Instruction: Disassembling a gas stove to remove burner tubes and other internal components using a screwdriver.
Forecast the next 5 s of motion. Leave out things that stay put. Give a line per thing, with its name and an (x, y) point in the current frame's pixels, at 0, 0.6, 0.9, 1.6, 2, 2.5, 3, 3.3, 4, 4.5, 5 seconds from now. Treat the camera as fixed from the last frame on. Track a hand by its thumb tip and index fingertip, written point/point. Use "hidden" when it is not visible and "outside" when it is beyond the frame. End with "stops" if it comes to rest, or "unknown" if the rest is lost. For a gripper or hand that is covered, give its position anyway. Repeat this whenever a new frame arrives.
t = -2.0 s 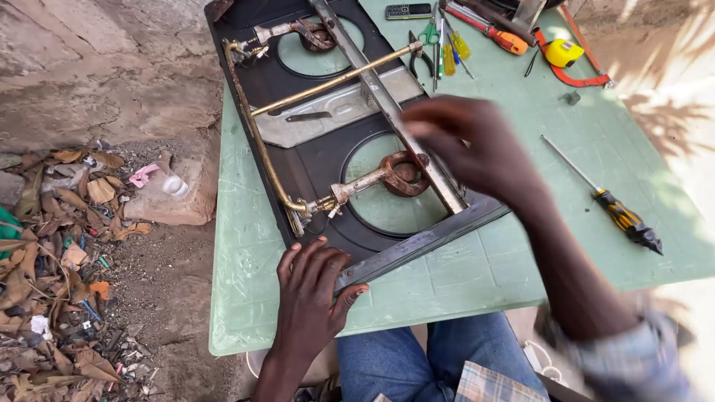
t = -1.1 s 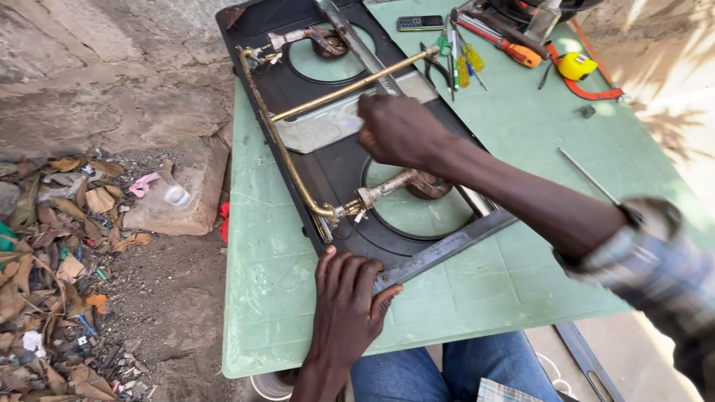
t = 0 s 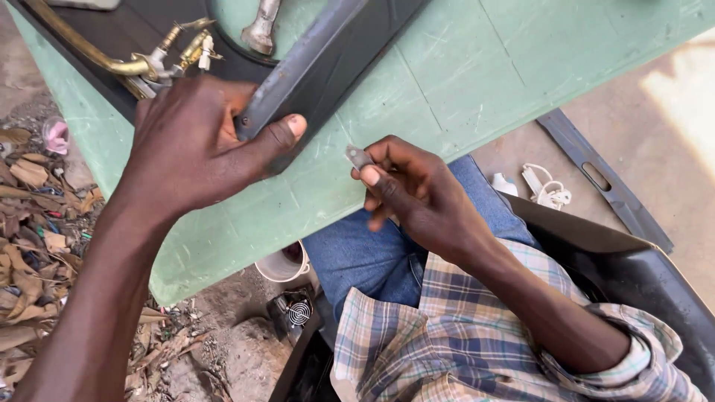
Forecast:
black gas stove body: (223, 61) outside outside outside outside outside outside outside outside outside (221, 21)
small flat metal blade: (360, 160) (399, 151) (460, 118) outside hidden hidden hidden hidden hidden hidden hidden
left hand: (301, 124)/(250, 155) (315, 132)/(298, 148) (303, 152)/(283, 166) outside outside outside outside outside (300, 64)/(303, 20) (210, 159)/(213, 141) (318, 165)/(270, 137)
right hand: (367, 175)/(358, 181) (405, 134)/(404, 137) (462, 85)/(449, 96) outside outside outside outside outside outside outside outside/(456, 22)

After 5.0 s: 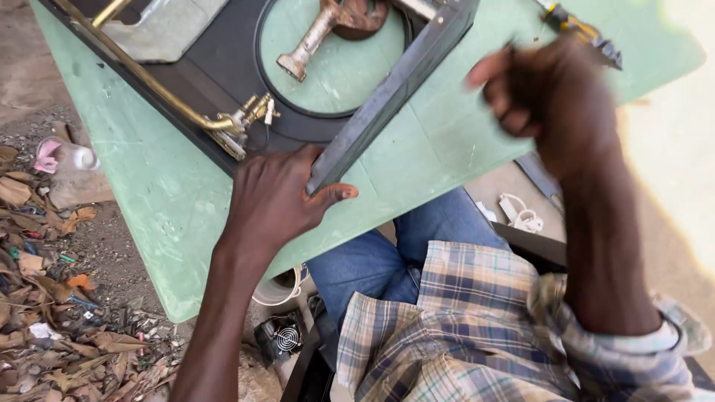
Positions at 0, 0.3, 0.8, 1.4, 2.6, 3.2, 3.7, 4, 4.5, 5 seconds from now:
black gas stove body: (263, 67) (269, 59) (251, 55) (252, 82) (255, 95) (251, 98) (257, 102) (260, 92) (266, 79) (263, 75)
small flat metal blade: hidden (419, 184) (386, 174) (366, 174) (359, 168) (355, 168) (360, 170) (364, 166) (368, 166) (372, 165)
left hand: (357, 191)/(312, 166) (346, 164)/(310, 179) (352, 149)/(328, 168) (358, 151)/(322, 166) (354, 152)/(326, 167) (355, 151)/(335, 164) (354, 151)/(304, 150) (352, 146)/(316, 156) (365, 142)/(327, 146) (370, 136)/(342, 147)
right hand: (506, 59)/(472, 87) (425, 189)/(405, 189) (395, 177)/(374, 195) (378, 176)/(360, 194) (367, 180)/(368, 178) (358, 176)/(367, 182) (371, 180)/(369, 181) (363, 169)/(360, 189) (385, 174)/(377, 174) (395, 165)/(358, 177)

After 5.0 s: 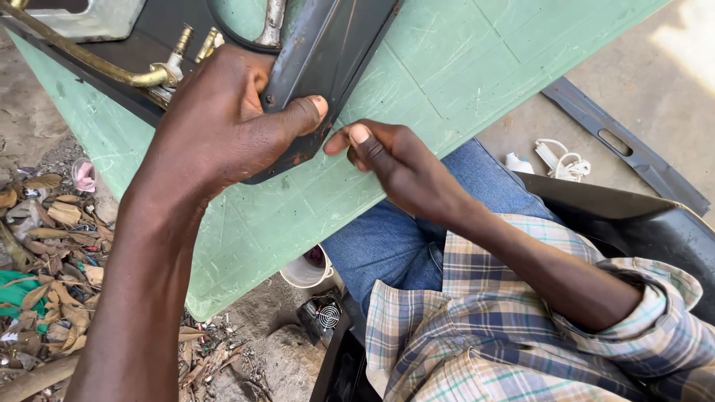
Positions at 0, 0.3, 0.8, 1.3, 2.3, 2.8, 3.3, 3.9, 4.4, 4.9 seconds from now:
black gas stove body: (218, 56) (220, 56) (223, 61) (232, 61) (235, 46) (238, 49) (236, 49) (230, 52) (217, 27) (234, 22)
small flat metal blade: (335, 138) (337, 137) (336, 132) (337, 131) (348, 125) (351, 121) (351, 122) (347, 127) (372, 137) (384, 158)
left hand: (319, 104)/(284, 124) (319, 106)/(280, 131) (316, 108)/(276, 125) (327, 112)/(267, 125) (332, 95)/(308, 113) (334, 94)/(292, 110) (334, 96)/(286, 107) (339, 100)/(273, 122) (331, 88)/(268, 101) (341, 91)/(325, 121)
right hand: (356, 133)/(327, 153) (347, 137)/(352, 160) (346, 139)/(350, 157) (337, 132)/(348, 165) (355, 129)/(347, 158) (355, 126)/(345, 154) (350, 127)/(339, 157) (367, 154)/(356, 159) (373, 123)/(348, 156) (359, 130)/(341, 152)

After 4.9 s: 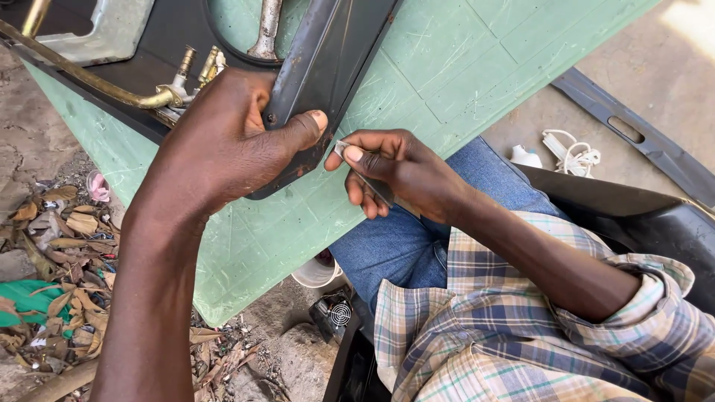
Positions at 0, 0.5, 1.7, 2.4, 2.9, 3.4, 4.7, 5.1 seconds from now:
black gas stove body: (212, 61) (215, 65) (220, 62) (200, 30) outside hidden (193, 18) (196, 24)
small flat metal blade: (369, 179) (342, 144) hidden (369, 127) (451, 29) stops
black and yellow screwdriver: hidden hidden hidden hidden outside outside (451, 184) (448, 185)
left hand: (322, 117)/(308, 147) (326, 117)/(290, 141) (328, 120)/(268, 141) (331, 102)/(295, 129) (325, 132)/(308, 134) unknown
right hand: (344, 151)/(329, 172) (345, 141)/(331, 169) (356, 153)/(354, 160) (374, 123)/(382, 146) outside outside (464, 180)/(436, 202) (458, 185)/(444, 221)

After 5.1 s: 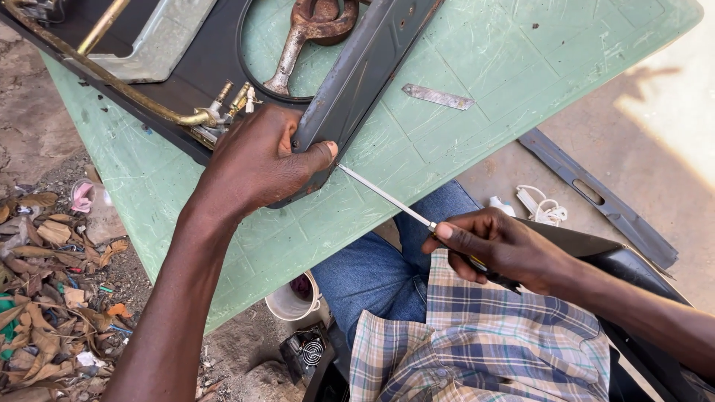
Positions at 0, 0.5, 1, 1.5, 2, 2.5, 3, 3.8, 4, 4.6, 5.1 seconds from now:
black gas stove body: (235, 73) (229, 72) (231, 67) (235, 64) (221, 58) (232, 59) (230, 54) (228, 63) (234, 69) (233, 57) (239, 62)
black and yellow screwdriver: (432, 228) (433, 230) (432, 242) (432, 242) (439, 225) (436, 215) (426, 240) (420, 247) (429, 236) (429, 233) (435, 232)
left hand: (330, 150)/(298, 163) (332, 139)/(283, 151) (336, 140)/(288, 152) (334, 139)/(286, 153) (327, 137)/(290, 149) (335, 135)/(289, 147) (335, 133)/(291, 145) (335, 131)/(285, 145) (336, 136)/(292, 147) (339, 133)/(296, 147) (340, 134)/(298, 146)
right hand: (440, 228)/(427, 261) (444, 231)/(414, 257) (435, 261)/(424, 271) (434, 263)/(413, 241) (480, 242)/(428, 240) (455, 231)/(437, 216) (443, 268)/(410, 243) (436, 270)/(406, 273) (440, 262)/(437, 221) (447, 257)/(427, 225) (466, 239)/(431, 263)

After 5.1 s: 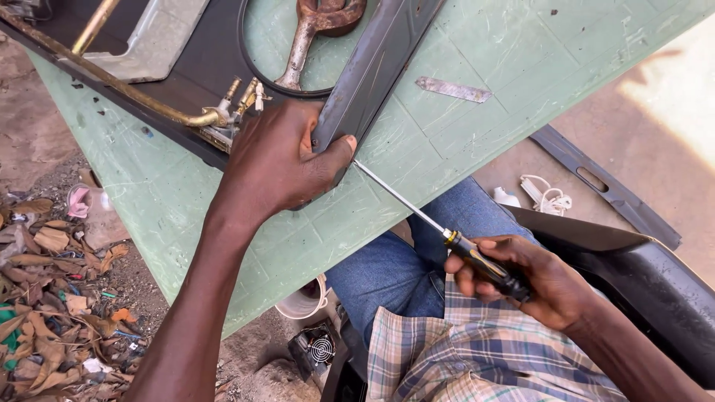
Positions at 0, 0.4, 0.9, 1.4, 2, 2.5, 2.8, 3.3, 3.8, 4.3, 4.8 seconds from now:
black gas stove body: (240, 67) (243, 75) (240, 73) (244, 77) (248, 81) (245, 87) (251, 85) (252, 86) (256, 84) (253, 92) (252, 90)
black and yellow screwdriver: (450, 236) (450, 232) (464, 224) (460, 227) (445, 239) (471, 225) (465, 232) (456, 235) (466, 227) stops
left hand: (350, 139)/(306, 154) (351, 139)/(310, 153) (352, 136)/(310, 151) (353, 137)/(308, 152) (353, 138)/(313, 154) (357, 140)/(316, 153) (357, 139)/(317, 148) (357, 138)/(321, 145) (363, 136)/(320, 147) (362, 137)/(319, 146) (360, 136)/(313, 148)
right hand: (483, 243)/(446, 267) (459, 248)/(470, 253) (491, 233)/(467, 247) (471, 238)/(471, 234) (471, 261)/(446, 231) (512, 232)/(482, 227) (492, 235)/(481, 263) (478, 238)/(459, 247) (465, 240)/(485, 246) (495, 249)/(443, 250) (475, 253)/(461, 221)

